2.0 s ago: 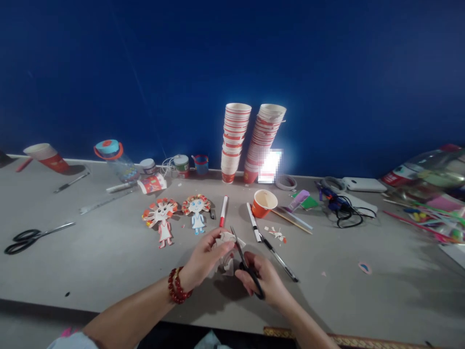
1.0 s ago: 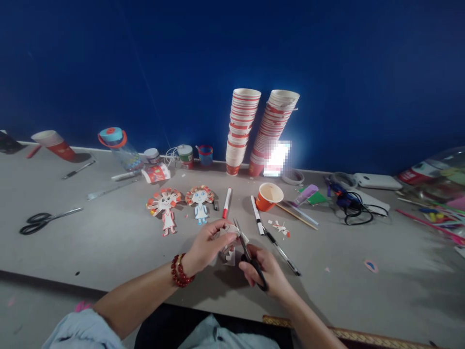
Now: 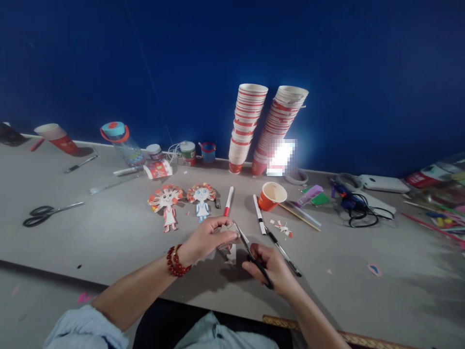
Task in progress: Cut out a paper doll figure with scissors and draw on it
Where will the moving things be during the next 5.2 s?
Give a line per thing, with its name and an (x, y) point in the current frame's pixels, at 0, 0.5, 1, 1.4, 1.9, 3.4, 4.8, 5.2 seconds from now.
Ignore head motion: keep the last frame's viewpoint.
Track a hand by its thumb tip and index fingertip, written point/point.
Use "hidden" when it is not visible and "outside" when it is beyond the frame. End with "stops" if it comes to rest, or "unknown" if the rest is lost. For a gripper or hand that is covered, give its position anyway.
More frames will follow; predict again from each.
white paper doll cutout: (230, 233) (229, 234) (230, 236) (231, 236) (231, 219) (225, 221) (230, 217) (233, 217)
left hand: (238, 233)/(238, 231) (236, 236)/(236, 235) (237, 239)/(235, 240) (236, 239)/(235, 237) (225, 225)/(232, 226) (234, 231)/(229, 241) (235, 229)/(231, 237) (235, 230)/(233, 236)
right hand: (242, 263)/(260, 265) (242, 266)/(262, 266) (244, 268)/(264, 269) (244, 266)/(263, 268) (242, 252)/(259, 258) (239, 263)/(257, 264) (242, 260)/(250, 264) (241, 259)/(255, 264)

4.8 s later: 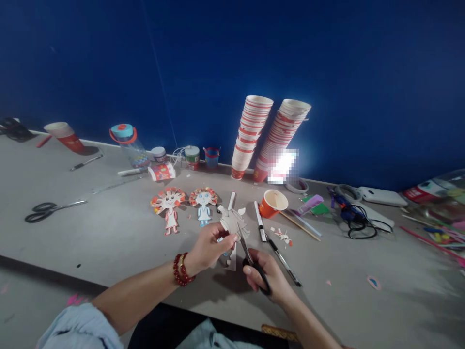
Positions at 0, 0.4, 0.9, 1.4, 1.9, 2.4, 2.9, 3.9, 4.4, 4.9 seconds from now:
white paper doll cutout: (232, 223) (236, 222) (237, 223) (237, 223) (237, 223) (238, 225) (240, 228) (240, 230) stops

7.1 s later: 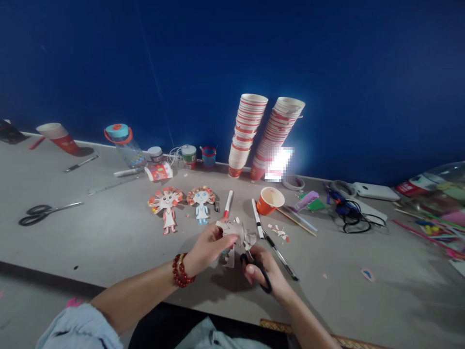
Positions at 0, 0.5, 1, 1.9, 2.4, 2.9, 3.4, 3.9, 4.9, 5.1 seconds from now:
white paper doll cutout: (232, 231) (236, 236) (239, 238) (239, 236) (235, 233) (235, 233) (236, 233) (236, 234) (242, 239) (242, 239)
left hand: (239, 233)/(235, 235) (242, 240)/(235, 240) (243, 242)/(237, 244) (242, 241)/(239, 241) (239, 237)/(237, 236) (239, 237)/(236, 235) (239, 238)/(239, 235) (240, 239)/(239, 236) (246, 244)/(244, 245) (246, 245)/(245, 243)
right hand: (248, 267)/(246, 269) (253, 267)/(241, 263) (252, 265)/(239, 261) (249, 262)/(240, 260) (247, 262)/(237, 255) (246, 262)/(237, 255) (246, 262)/(240, 257) (246, 263)/(238, 255) (247, 263)/(241, 261) (247, 262)/(241, 261)

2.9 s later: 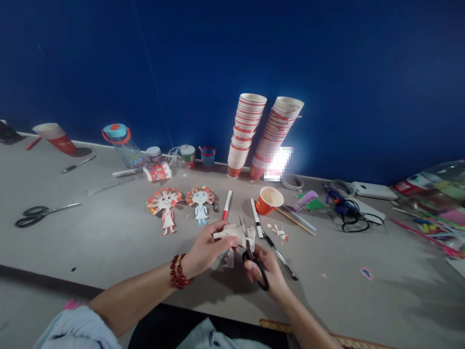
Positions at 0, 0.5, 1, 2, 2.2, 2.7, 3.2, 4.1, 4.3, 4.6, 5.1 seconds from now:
white paper doll cutout: (235, 234) (235, 233) (235, 234) (241, 239) (241, 239) (241, 247) (244, 252) stops
left hand: (238, 237)/(235, 235) (238, 238)/(238, 235) (239, 239)/(238, 236) (245, 245)/(243, 245) (246, 245)/(244, 243) (237, 233)/(234, 237) (241, 237)/(235, 243) stops
right hand: (246, 262)/(237, 255) (246, 262)/(239, 258) (246, 263)/(237, 256) (246, 264)/(241, 262) (246, 263)/(240, 261) (242, 266)/(244, 269) (247, 271)/(241, 269) stops

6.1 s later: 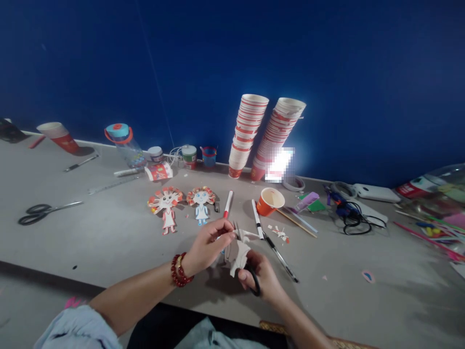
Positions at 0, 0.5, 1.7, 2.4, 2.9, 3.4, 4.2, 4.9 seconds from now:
black-handled scissors: (246, 262) (248, 260) (248, 259) (248, 258) (249, 258) (249, 259) (260, 240) (265, 242)
white paper doll cutout: (239, 255) (239, 257) (235, 256) (233, 254) (231, 254) (230, 253) (229, 250) (233, 228)
left hand: (236, 232)/(232, 239) (238, 236)/(234, 242) (236, 236)/(236, 240) (236, 236)/(233, 241) (236, 236)/(233, 241) (236, 235)/(233, 239) (233, 225)/(236, 221) (238, 232)/(235, 234)
right hand: (241, 273)/(237, 268) (245, 271)/(238, 273) (246, 271)/(243, 270) (248, 272)/(250, 273) (247, 273)/(248, 272) (245, 272)/(250, 269) (245, 244)/(251, 236) (249, 242)/(256, 235)

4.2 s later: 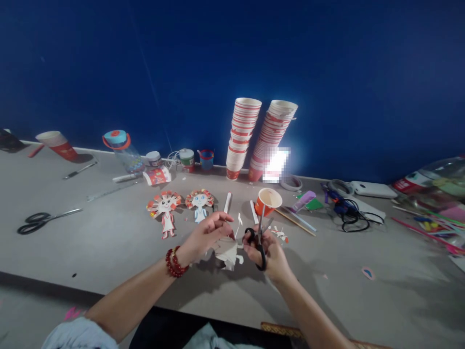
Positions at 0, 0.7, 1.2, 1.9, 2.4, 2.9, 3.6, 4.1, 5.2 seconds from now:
black-handled scissors: (259, 240) (264, 242) (262, 239) (246, 254) stops
white paper doll cutout: (228, 252) (232, 229) (236, 236) (225, 229) stops
left hand: (231, 226)/(234, 222) (236, 234)/(234, 236) (240, 240)/(239, 242) (229, 231)/(227, 236) (228, 237)/(230, 238) (231, 238)/(230, 240) (231, 236)/(232, 238) (232, 237)/(231, 239) (232, 235)/(234, 236)
right hand: (243, 245)/(250, 237) (247, 243)/(254, 236) (246, 242)/(253, 233) (244, 267)/(241, 262) (241, 266)/(243, 265) (240, 263)/(242, 265) (241, 262)/(241, 266) (241, 261)/(243, 266) (241, 264)/(250, 263)

